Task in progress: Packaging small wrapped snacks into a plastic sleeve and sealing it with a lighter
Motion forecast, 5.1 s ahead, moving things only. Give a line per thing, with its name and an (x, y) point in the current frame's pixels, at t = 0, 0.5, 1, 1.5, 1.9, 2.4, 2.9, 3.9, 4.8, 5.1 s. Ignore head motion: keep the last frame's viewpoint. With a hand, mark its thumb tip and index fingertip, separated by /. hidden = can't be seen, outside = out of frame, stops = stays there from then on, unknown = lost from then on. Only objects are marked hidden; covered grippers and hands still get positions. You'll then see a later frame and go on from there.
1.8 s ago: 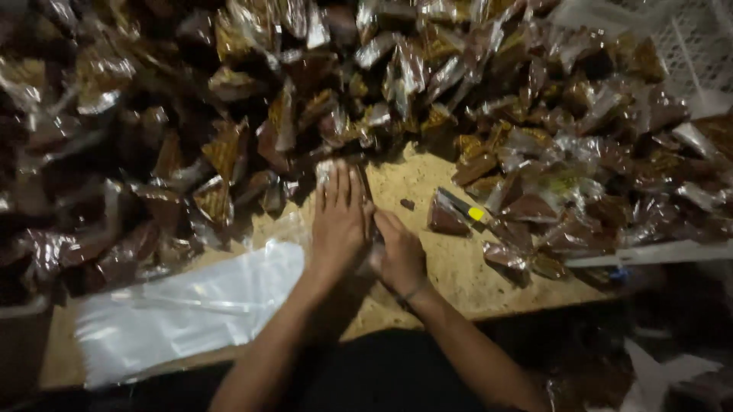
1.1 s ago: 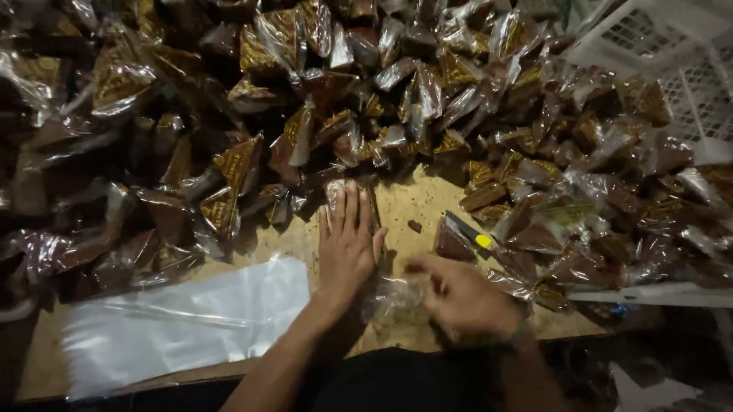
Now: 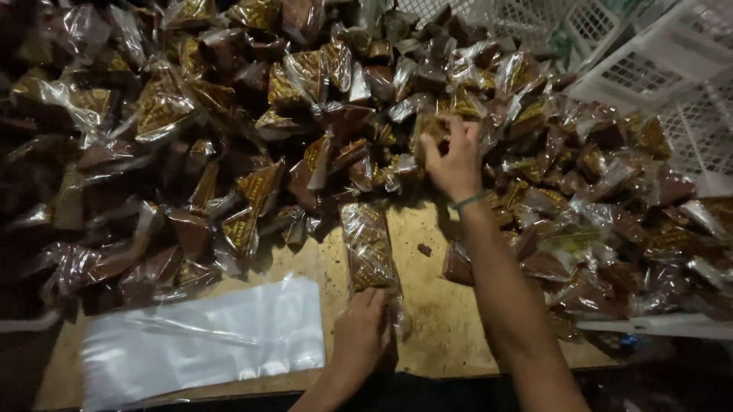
clear plastic sleeve of snacks: (369, 254) (372, 255) (380, 257) (381, 257) (386, 273) (380, 273) (378, 287) (419, 325) (423, 317) (431, 317)
wrapped brown triangular snack: (433, 129) (416, 224) (436, 318) (431, 324) (409, 306) hidden hidden hidden hidden hidden
left hand: (385, 322)/(385, 294) (382, 344)/(384, 334) (399, 330)/(413, 296) (416, 341)/(428, 306) (410, 381)/(435, 348) (417, 343)/(427, 326) (398, 335)/(393, 304) (413, 316)/(419, 317) (445, 346)/(439, 295) (414, 319)/(417, 310)
right hand: (424, 135)/(438, 120) (418, 243)/(408, 207) (433, 328)/(457, 290) (432, 336)/(424, 311) (408, 323)/(421, 290) (424, 312)/(420, 288) (407, 318)/(400, 288) (432, 364)/(400, 318) (437, 300)/(446, 293) (477, 291)/(474, 279)

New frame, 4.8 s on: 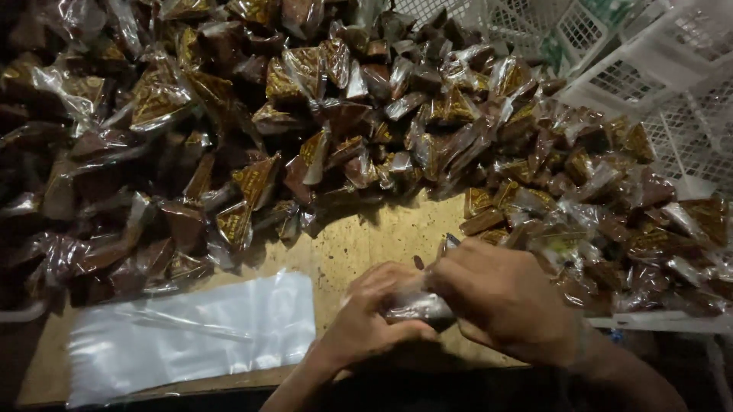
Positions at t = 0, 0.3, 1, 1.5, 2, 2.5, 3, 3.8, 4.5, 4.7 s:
clear plastic sleeve of snacks: (415, 307) (422, 307) (419, 301) (424, 304) (403, 297) (409, 305) (416, 311) (426, 300) (436, 312) (437, 309)
yellow and black stapler: (454, 241) (454, 241) (454, 241) (454, 241) (454, 241) (454, 241) (454, 241) (486, 221) (482, 264) (480, 263)
left hand: (435, 335)/(430, 286) (405, 309)/(409, 301) (395, 303)/(394, 298) (426, 317)/(421, 305) (409, 282)/(414, 279) (413, 287)/(400, 273) (419, 290)/(416, 291) (421, 279)/(420, 287) (451, 286)/(439, 300) (443, 288)/(442, 288)
right hand: (429, 289)/(437, 283) (467, 282)/(465, 269) (434, 285)/(459, 308) (449, 286)/(483, 270) (419, 278)/(431, 271) (428, 279)/(424, 278) (432, 292)/(434, 295) (496, 229)/(485, 204) (469, 239)/(475, 261) (480, 235)/(477, 256)

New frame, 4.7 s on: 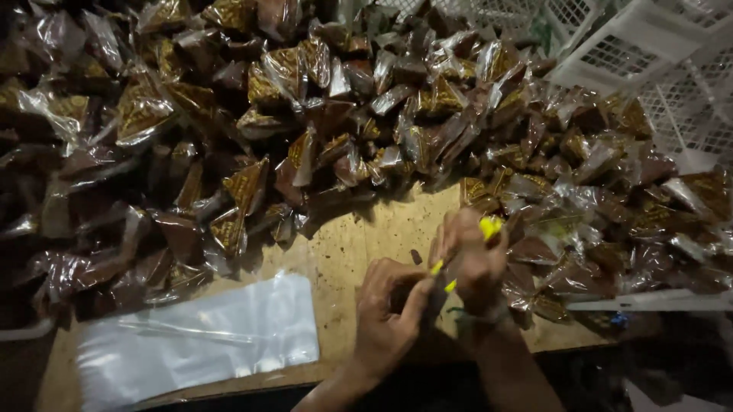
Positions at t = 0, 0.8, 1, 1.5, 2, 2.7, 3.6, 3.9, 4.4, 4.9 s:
clear plastic sleeve of snacks: (421, 300) (466, 352) hidden hidden hidden hidden hidden hidden hidden hidden
yellow and black stapler: (467, 252) (460, 237) stops
clear plastic sleeve: hidden (184, 340) (203, 337) (311, 308) (368, 307) (335, 270) (317, 250) (319, 251) (334, 264) (325, 263)
pair of wrapped brown snacks: hidden hidden hidden hidden hidden hidden hidden hidden (394, 135) (380, 271)
left hand: (426, 279)/(426, 279) (346, 291)/(346, 279) (298, 295)/(280, 293) (373, 315)/(356, 263) (333, 309)/(326, 308) (393, 330)/(362, 281) (351, 287)/(356, 284) (359, 282)/(359, 279) (389, 319)/(382, 295) (371, 316)/(373, 308)
right hand: (462, 223)/(460, 244) (448, 322)/(479, 331) (415, 311)/(419, 317) (358, 304)/(361, 306) (428, 302)/(415, 284) (369, 281)/(359, 260) (395, 62)/(396, 43) (380, 94)/(389, 74) (387, 153)/(372, 126) (375, 294)/(375, 255)

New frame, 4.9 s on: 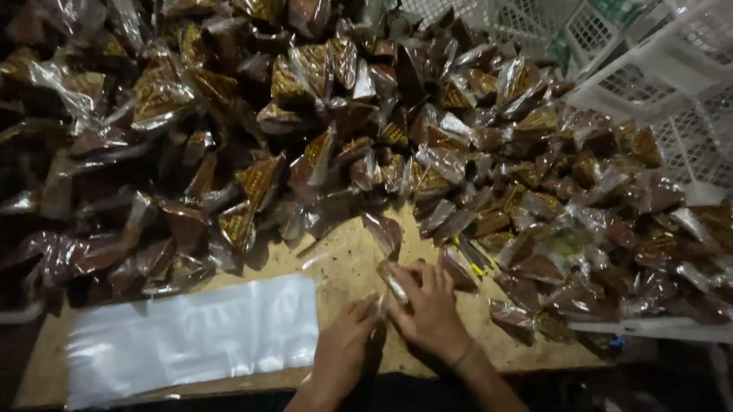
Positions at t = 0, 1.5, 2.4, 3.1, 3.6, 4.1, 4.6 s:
clear plastic sleeve: (341, 269) (351, 257) (376, 247) (381, 244) (376, 247) (376, 240) (373, 257)
pair of wrapped brown snacks: (401, 283) (424, 298) (395, 272) (362, 239) stops
wrapped brown triangular snack: hidden hidden hidden (415, 202) (368, 256) (415, 299) (432, 330)
wrapped brown triangular snack: hidden hidden hidden hidden (429, 164) (440, 296) (458, 337)
left hand: (382, 327)/(384, 319) (369, 323)/(380, 296) (413, 326)/(412, 307) (392, 282)/(375, 241) (373, 269)/(369, 241) (419, 324)/(416, 282) (378, 312)/(355, 274)
right hand: (388, 304)/(390, 264) (427, 320)/(446, 277) (401, 290)/(409, 264) (433, 221)/(420, 186) (424, 176)/(439, 158) (434, 308)/(434, 279) (447, 354)/(453, 320)

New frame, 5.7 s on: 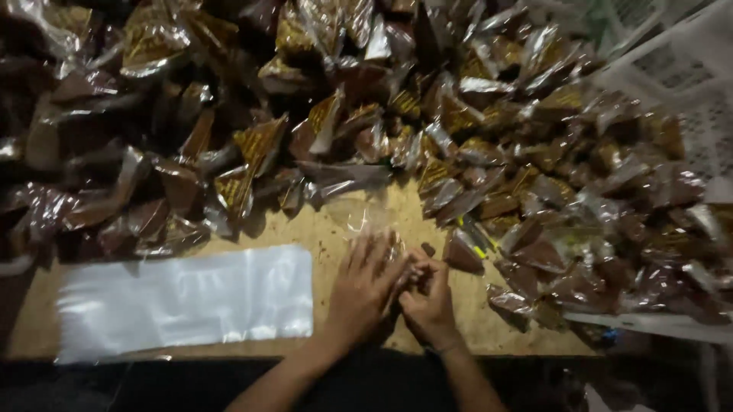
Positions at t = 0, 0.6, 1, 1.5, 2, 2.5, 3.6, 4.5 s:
clear plastic sleeve: (366, 229) (370, 229) (367, 223) (367, 223) (368, 224) (369, 225) (379, 232) (385, 230)
wrapped brown triangular snack: hidden (450, 200) (403, 243) (375, 236) (389, 277) (400, 315) (384, 248) hidden
wrapped brown triangular snack: hidden hidden (443, 177) (433, 210) (417, 249) (418, 311) hidden hidden
left hand: (403, 281)/(409, 252) (401, 279)/(401, 263) (399, 268)/(377, 229) (374, 252)/(368, 220) (390, 291)/(391, 260) (376, 300)/(386, 270) (390, 310)/(392, 280) (337, 253)/(360, 225)
right hand: (403, 292)/(416, 269) (435, 218)/(453, 189) (414, 233)/(426, 229) (412, 231)/(420, 200) (410, 264)/(421, 234) (410, 331)/(436, 296) (394, 278)/(405, 241) (444, 138)/(471, 105)

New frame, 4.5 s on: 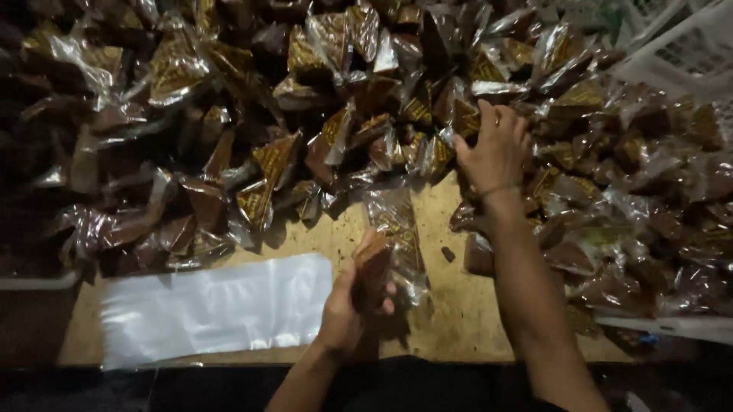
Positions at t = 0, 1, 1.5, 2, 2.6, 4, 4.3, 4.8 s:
clear plastic sleeve: (396, 235) (389, 236) (395, 246) (387, 247) (390, 250) (382, 234) stops
wrapped brown triangular snack: (372, 261) (454, 308) (415, 336) (394, 295) hidden hidden hidden hidden
wrapped brown triangular snack: (467, 117) (461, 286) (433, 326) (407, 290) hidden hidden hidden hidden
wrapped brown triangular snack: hidden hidden hidden hidden hidden (372, 269) (382, 273) (391, 280)
wrapped brown triangular snack: hidden hidden hidden hidden hidden (440, 156) (433, 168) (414, 282)
left hand: (349, 259)/(372, 230) (425, 326)/(414, 286) (387, 303)/(367, 271) (388, 317)/(370, 273) (420, 326)/(420, 309) (379, 265)/(369, 233) (369, 266)/(380, 244) (380, 271)/(393, 248)
right hand: (455, 138)/(480, 104) (464, 320)/(478, 288) (434, 357)/(432, 318) (406, 304)/(399, 292) (432, 288)/(420, 257) (430, 182)/(434, 175) (421, 180)/(443, 148) (412, 304)/(407, 254)

